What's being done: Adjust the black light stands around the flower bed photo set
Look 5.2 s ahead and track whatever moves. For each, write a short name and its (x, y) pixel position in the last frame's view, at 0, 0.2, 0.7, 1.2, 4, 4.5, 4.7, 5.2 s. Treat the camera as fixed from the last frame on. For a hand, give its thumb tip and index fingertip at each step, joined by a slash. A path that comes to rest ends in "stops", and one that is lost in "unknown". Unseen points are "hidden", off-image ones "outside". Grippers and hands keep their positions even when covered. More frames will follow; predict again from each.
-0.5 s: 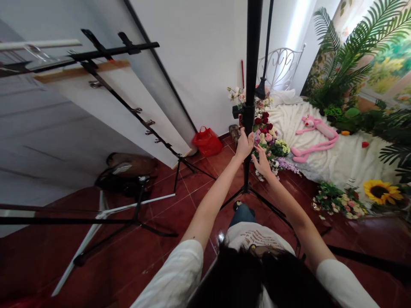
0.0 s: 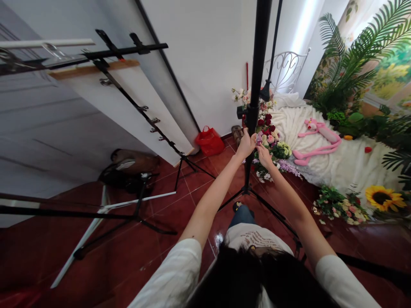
left hand: (255, 133)/(253, 130) (255, 133)/(252, 129) (255, 134)/(253, 130) (253, 134)/(254, 134) (251, 140)/(253, 148) (249, 166)/(249, 161) (266, 192)/(267, 189) (404, 254)/(397, 254)

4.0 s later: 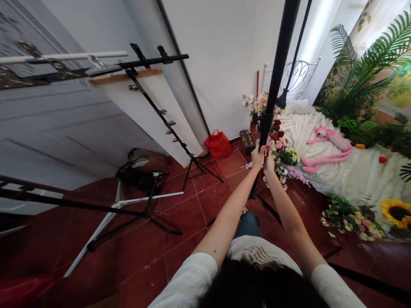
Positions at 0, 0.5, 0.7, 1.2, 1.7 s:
left hand: (263, 145)/(265, 153) (259, 171)/(259, 166) (275, 198)/(276, 195) outside outside

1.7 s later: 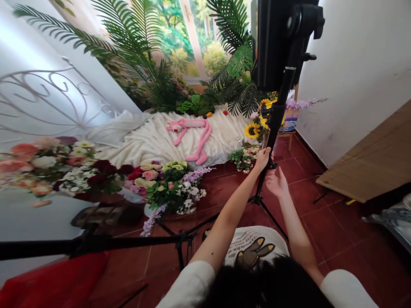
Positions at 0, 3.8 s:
black light stand with cylindrical lamp head: (276, 115) (270, 144)

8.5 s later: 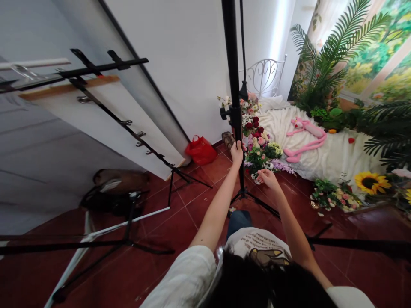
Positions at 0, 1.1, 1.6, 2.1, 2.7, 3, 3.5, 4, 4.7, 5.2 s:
black light stand with dish reflector lamp: (236, 115) (238, 118) (237, 117) (238, 118) (235, 117) (237, 119) (240, 138) (241, 140) stops
left hand: (237, 139)/(243, 145) (237, 140)/(243, 147) (239, 139)/(243, 147) (237, 140)/(243, 147) (238, 141)/(244, 146) (241, 142)/(243, 144) (246, 153)/(242, 147) stops
right hand: (256, 169)/(258, 174) (244, 147)/(245, 152) (242, 147)/(245, 150) (240, 137)/(245, 146) (224, 127)/(233, 103) (223, 126)/(233, 106) (228, 146)/(241, 130) (243, 161)/(247, 144) (245, 152)/(244, 143) (246, 157)/(245, 147)

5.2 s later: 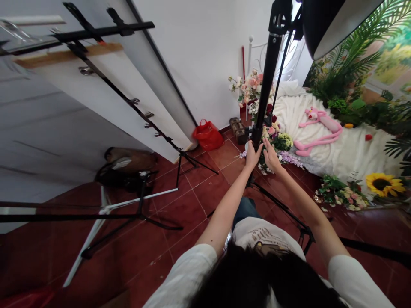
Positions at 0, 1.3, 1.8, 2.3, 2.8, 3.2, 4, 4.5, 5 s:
black light stand with dish reflector lamp: (258, 132) (258, 133) (258, 132) (257, 132) (257, 135) (273, 159) stops
black light stand with cylindrical lamp head: (382, 252) (382, 252) (382, 252) (382, 252) (382, 252) (382, 252) outside outside outside
left hand: (262, 144)/(257, 142) (262, 145)/(256, 144) (262, 144)/(256, 143) (262, 144)/(256, 142) (263, 143)/(255, 142) (266, 165)/(255, 159) outside outside outside
right hand: (263, 150)/(262, 138) (257, 137)/(260, 138) (268, 131)/(265, 135) (265, 130)/(264, 137) (284, 166)/(278, 171) (323, 219)/(315, 220) (410, 283)/(405, 280) outside outside

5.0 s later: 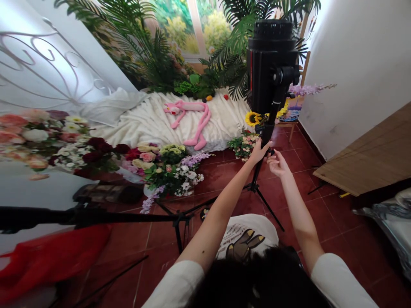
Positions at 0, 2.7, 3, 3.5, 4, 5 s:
black light stand with cylindrical lamp head: (267, 132) (271, 106) (277, 98) (278, 96) (280, 96) (277, 99)
right hand: (272, 150)/(271, 153) (252, 152)/(255, 152) (254, 152)/(258, 152) (270, 149)/(270, 161) (273, 147)/(273, 157) (270, 150)/(271, 159)

